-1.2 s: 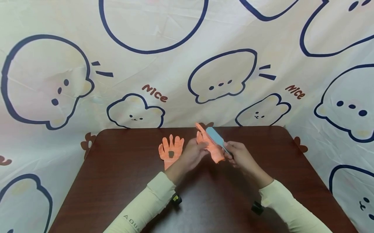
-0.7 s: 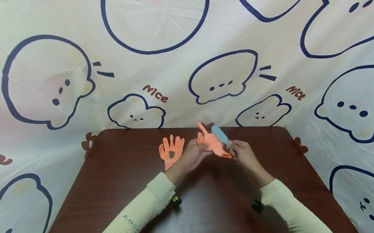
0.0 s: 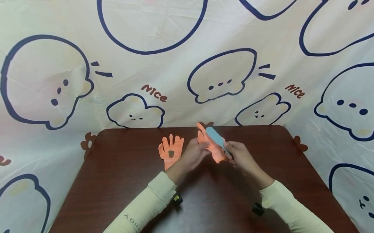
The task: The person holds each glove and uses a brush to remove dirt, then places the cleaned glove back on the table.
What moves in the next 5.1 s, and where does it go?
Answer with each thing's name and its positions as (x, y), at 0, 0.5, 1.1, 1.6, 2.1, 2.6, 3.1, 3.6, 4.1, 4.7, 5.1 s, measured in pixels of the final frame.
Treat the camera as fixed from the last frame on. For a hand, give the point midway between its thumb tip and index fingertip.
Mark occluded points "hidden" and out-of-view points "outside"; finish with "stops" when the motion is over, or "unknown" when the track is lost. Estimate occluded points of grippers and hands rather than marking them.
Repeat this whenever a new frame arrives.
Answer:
light blue brush: (219, 140) (222, 138) (220, 138) (222, 138) (228, 136) (221, 139) (232, 137) (218, 142) (223, 140) (234, 138) (233, 139)
left hand: (207, 138) (206, 139) (207, 139) (206, 140) (206, 141) (206, 142) (204, 141) (206, 138) (204, 142) (201, 144) (200, 147)
right hand: (221, 147) (225, 145) (223, 144) (224, 144) (228, 143) (223, 146) (231, 142) (221, 150) (227, 147) (234, 144) (233, 145)

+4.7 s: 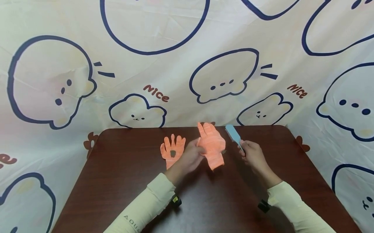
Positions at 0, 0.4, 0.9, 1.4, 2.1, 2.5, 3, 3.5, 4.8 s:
orange knit glove: (212, 145) (211, 148) (208, 150) (209, 154) stops
orange knit glove: (173, 153) (173, 153) (173, 153) (173, 153) (176, 152) (177, 153) (177, 153) (179, 152) (148, 114)
light blue brush: (236, 138) (234, 139) (233, 141) (232, 141) (233, 143) (234, 144) (233, 145) (233, 145) (230, 142)
right hand: (236, 144) (235, 145) (234, 147) (233, 148) (234, 150) (235, 152) (234, 152) (234, 153) (231, 149)

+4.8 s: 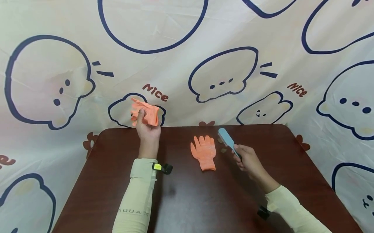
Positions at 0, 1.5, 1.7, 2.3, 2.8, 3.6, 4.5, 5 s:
orange knit glove: (147, 114) (219, 132) (219, 135) (223, 139) (221, 138) (223, 140) (219, 138) (219, 137)
left hand: (137, 107) (210, 128) (210, 130) (213, 134) (211, 136) stops

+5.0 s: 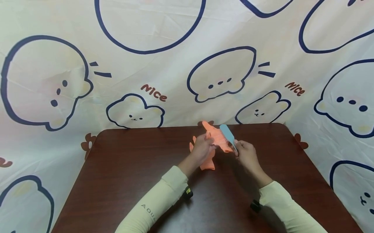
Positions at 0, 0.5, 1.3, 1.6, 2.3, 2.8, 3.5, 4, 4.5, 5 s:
light blue brush: (230, 138) (226, 137) (238, 132) (226, 137) (235, 133) (227, 137) (230, 137) (231, 137) (234, 136) (229, 138)
left hand: (209, 136) (212, 132) (211, 136) (213, 140) (213, 136) (213, 137) (212, 138) (213, 140) stops

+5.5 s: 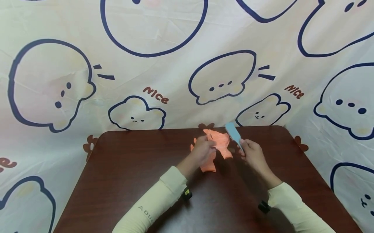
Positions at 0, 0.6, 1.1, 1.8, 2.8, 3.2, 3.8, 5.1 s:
light blue brush: (236, 137) (229, 138) (240, 135) (233, 137) (232, 137) (238, 135) (228, 138) (224, 156)
right hand: (235, 144) (232, 147) (238, 142) (235, 144) (235, 144) (238, 142) (227, 146) (217, 150)

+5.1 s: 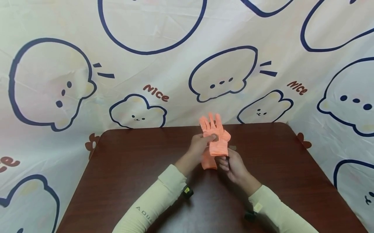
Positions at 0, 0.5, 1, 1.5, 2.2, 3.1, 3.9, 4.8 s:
orange knit glove: (217, 137) (219, 140) (224, 139) (225, 141) (224, 140) (226, 142) (224, 137) (217, 134)
light blue brush: (225, 154) (246, 138) (230, 142) (241, 142) (236, 143) (239, 143) (230, 140) (232, 138)
left hand: (211, 136) (214, 137) (219, 132) (215, 134) (216, 136) (215, 137) (217, 131) (212, 128)
right hand: (218, 148) (240, 146) (229, 152) (237, 149) (235, 151) (237, 151) (230, 148) (232, 146)

